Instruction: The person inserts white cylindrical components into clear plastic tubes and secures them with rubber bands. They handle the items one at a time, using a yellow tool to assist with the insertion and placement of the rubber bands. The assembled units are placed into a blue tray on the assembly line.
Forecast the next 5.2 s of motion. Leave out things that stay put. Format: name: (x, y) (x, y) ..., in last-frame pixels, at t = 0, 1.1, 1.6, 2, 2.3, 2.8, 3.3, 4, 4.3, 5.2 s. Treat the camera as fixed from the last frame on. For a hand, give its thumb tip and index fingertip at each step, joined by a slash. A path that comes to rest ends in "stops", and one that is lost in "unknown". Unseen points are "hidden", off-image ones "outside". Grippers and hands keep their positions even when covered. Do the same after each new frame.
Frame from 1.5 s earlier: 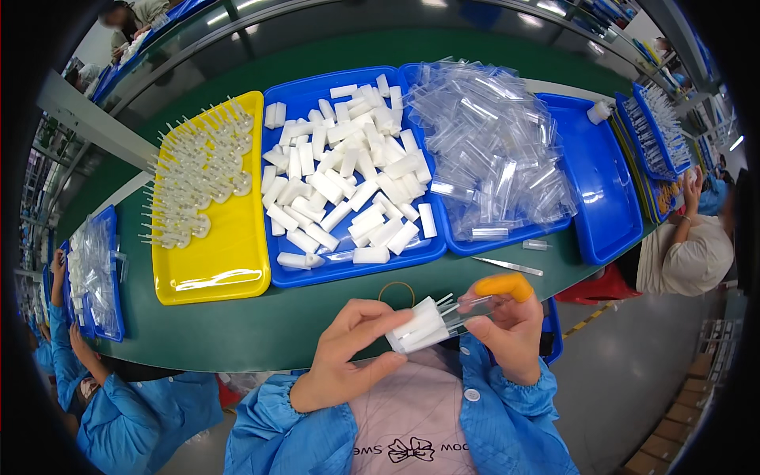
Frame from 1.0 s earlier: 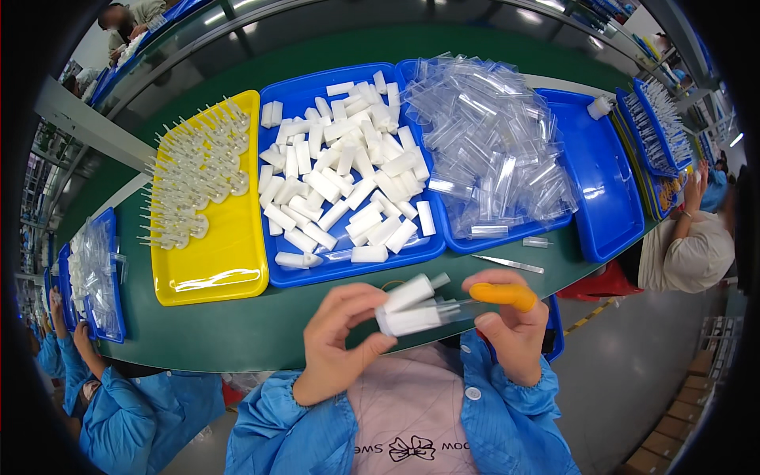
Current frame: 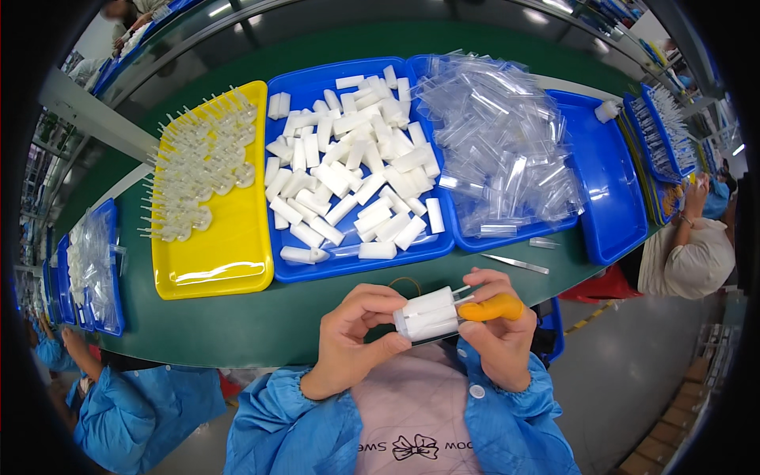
white pronged component assembly: (429, 316) (426, 315) (428, 317) (431, 325) (433, 330) (440, 339) (446, 341) (431, 302) (421, 303) (385, 287)
clear plastic sleeve: hidden (502, 296) (486, 308) (491, 321) (495, 328) (492, 332) (495, 325) (488, 306) (469, 307) (393, 302)
left hand: (408, 341)/(399, 304) (406, 349)/(395, 310) (410, 354)/(400, 310) (412, 362)/(417, 314) (415, 369)/(426, 321) (421, 378)/(442, 344) (423, 379)/(445, 343) (411, 338)/(410, 300) (401, 336)/(396, 292) (367, 319)/(354, 276)
right hand: (457, 327)/(464, 308) (522, 300)/(536, 253) (503, 313)/(515, 270) (508, 328)/(515, 295) (511, 340)/(518, 302) (504, 337)/(512, 303) (501, 331)/(511, 299) (500, 315)/(512, 285) (491, 312)/(502, 292) (518, 281)/(521, 267)

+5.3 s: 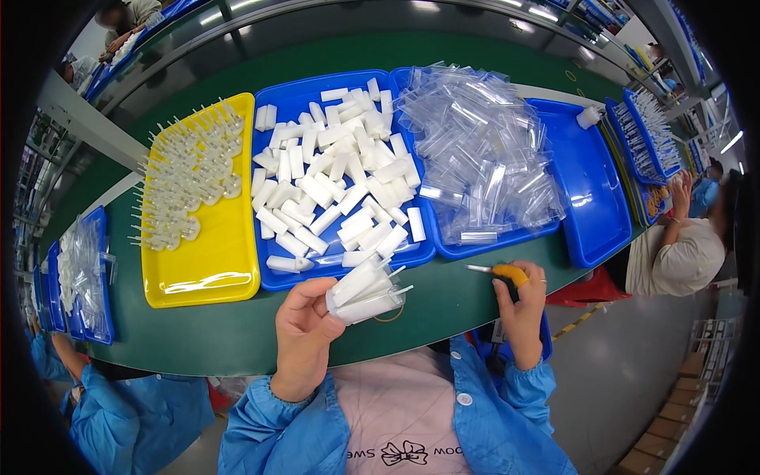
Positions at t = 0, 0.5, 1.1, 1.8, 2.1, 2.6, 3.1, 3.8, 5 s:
white pronged component assembly: (362, 292) (367, 300) (370, 299) (404, 324) (405, 324) (418, 327) (418, 329) (411, 336) (278, 321)
clear plastic sleeve: hidden (498, 253) (479, 271) (475, 307) (481, 303) (468, 314) (463, 320) (427, 312) hidden
metal tweezers: (498, 271) (485, 287) stops
left hand: (344, 322)/(332, 281) (343, 328)/(335, 287) (347, 324)/(340, 285) (390, 357)/(374, 317) (391, 359)/(376, 318) (404, 359)/(409, 314) (399, 360)/(422, 329) (408, 341)/(420, 300) (314, 332)/(306, 298)
right hand: (499, 285)/(503, 274) (489, 263)/(499, 252) (495, 275)/(498, 270) (497, 309)/(499, 281) (503, 300)/(504, 276) (486, 313)/(490, 286) (483, 319)/(487, 298) (432, 346)/(437, 289) (394, 297)/(399, 285)

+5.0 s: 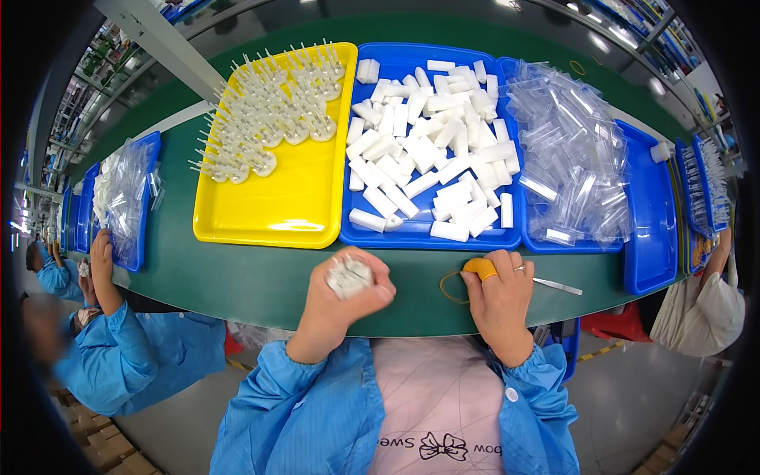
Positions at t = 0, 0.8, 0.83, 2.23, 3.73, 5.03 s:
white pronged component assembly: (349, 278) (459, 322) (458, 321) (453, 306) (444, 304) (433, 309)
yellow rubber band: (456, 287) (471, 311) (467, 312) hidden (439, 311) (423, 320)
metal tweezers: (547, 284) (547, 284) (547, 284) (547, 284) (559, 277) (510, 271)
left hand: (388, 296)/(384, 259) (462, 334)/(461, 309) (462, 331)/(459, 306) (448, 310)/(457, 238) (460, 334)/(466, 269) (453, 336)/(448, 271)
right hand: (466, 278)/(474, 267) (486, 304)/(487, 279) (488, 303)/(486, 271) (444, 321)/(453, 281) (545, 279)/(531, 271) (491, 283)/(482, 276)

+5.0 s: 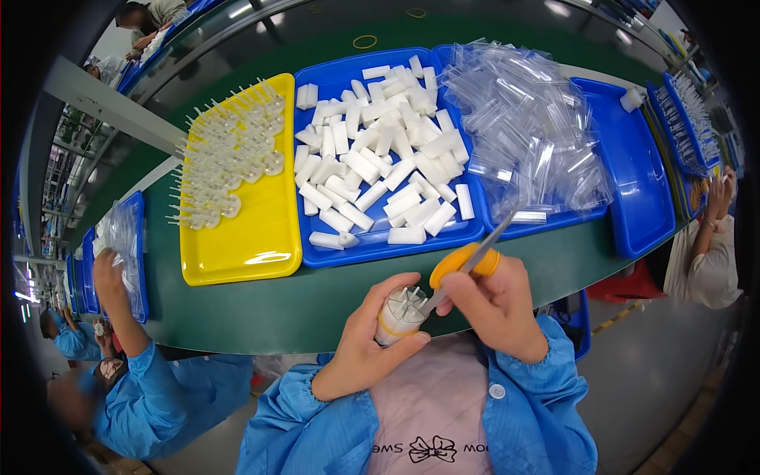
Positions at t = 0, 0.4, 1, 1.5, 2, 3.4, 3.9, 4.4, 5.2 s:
white pronged component assembly: (401, 316) (397, 318) (411, 319) (414, 328) (420, 326) (412, 329) (408, 324) (399, 309) (414, 309)
yellow rubber band: (395, 328) (396, 328) (409, 332) (413, 333) (417, 334) (410, 336) (405, 329) (399, 310) (414, 305)
metal tweezers: (467, 266) (507, 262) (483, 259) (471, 278) (484, 262) (485, 269) (490, 280) (517, 260) (515, 261)
left hand: (426, 339)/(410, 276) (414, 347)/(419, 287) (418, 342)/(409, 287) (404, 327)/(428, 297) (408, 328)/(432, 297) (397, 300)/(439, 304) (392, 299)/(432, 307) (367, 272)/(427, 275) (380, 282)/(436, 287)
right hand: (444, 283)/(435, 278) (477, 276)/(463, 269) (460, 278)/(449, 277) (440, 306)/(436, 293) (458, 280)/(447, 279) (465, 284)/(450, 285) (453, 297)/(449, 288) (530, 270)/(533, 257) (421, 347)/(435, 282)

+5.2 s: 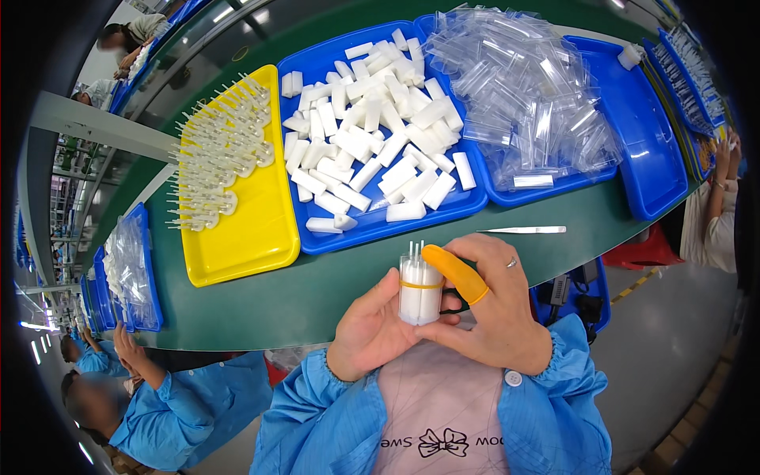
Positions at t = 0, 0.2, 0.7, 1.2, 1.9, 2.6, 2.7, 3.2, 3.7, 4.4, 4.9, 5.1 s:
yellow rubber band: (419, 285) (417, 280) (423, 283) (425, 290) (419, 286) (428, 291) (427, 293) (427, 292) (429, 297) (416, 295) (413, 298) (426, 297)
metal tweezers: (525, 230) (525, 230) (525, 230) (525, 230) (511, 247) (514, 235) (498, 241) (499, 240) (497, 242) (499, 235) stops
left hand: (382, 263)/(441, 264) (382, 261)/(439, 261) (405, 274)/(423, 238) (436, 298)/(425, 244) (439, 296)/(427, 240) (459, 310)/(442, 250) (460, 310)/(441, 250) (460, 310)/(441, 251) (460, 314)/(443, 259) (452, 316)/(433, 249) (436, 314)/(417, 246) (411, 297)/(436, 254)
right hand: (430, 329)/(438, 258) (429, 326)/(435, 251) (434, 307)/(438, 255) (439, 312)/(435, 269) (527, 255)/(533, 241) (501, 245)/(490, 237) (484, 253)/(473, 246) (482, 250)/(473, 244) (478, 258)/(468, 251) (507, 248)/(509, 233) (487, 283)/(494, 240) (435, 336)/(439, 260)

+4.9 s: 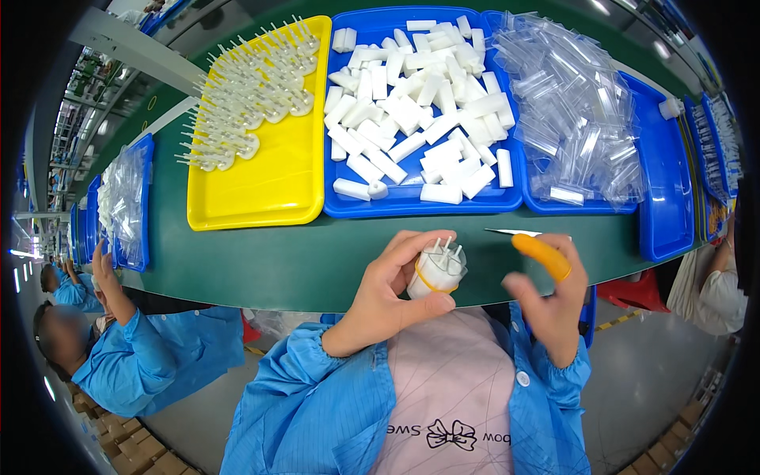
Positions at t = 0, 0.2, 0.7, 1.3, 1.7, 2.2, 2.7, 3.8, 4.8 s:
white pronged component assembly: (436, 273) (448, 283) (451, 286) (451, 279) (452, 278) (456, 271) (454, 283) (457, 277) (462, 275)
yellow rubber band: (432, 284) (448, 285) (454, 287) (451, 282) (452, 280) (451, 273) (454, 286) (457, 281) (462, 274)
left hand: (454, 305)/(445, 231) (439, 282)/(463, 243) (437, 271)/(467, 253) (453, 293)/(453, 231) (459, 304)/(457, 236) (446, 278)/(462, 239) (435, 265)/(474, 253) (458, 291)/(457, 236) (444, 261)/(472, 246)
right hand: (505, 283)/(522, 242) (446, 327)/(470, 250) (447, 312)/(470, 251) (450, 307)/(473, 251) (452, 306)/(468, 257) (451, 310)/(471, 252) (449, 313)/(469, 251) (452, 308)/(477, 254) (449, 299)/(478, 246)

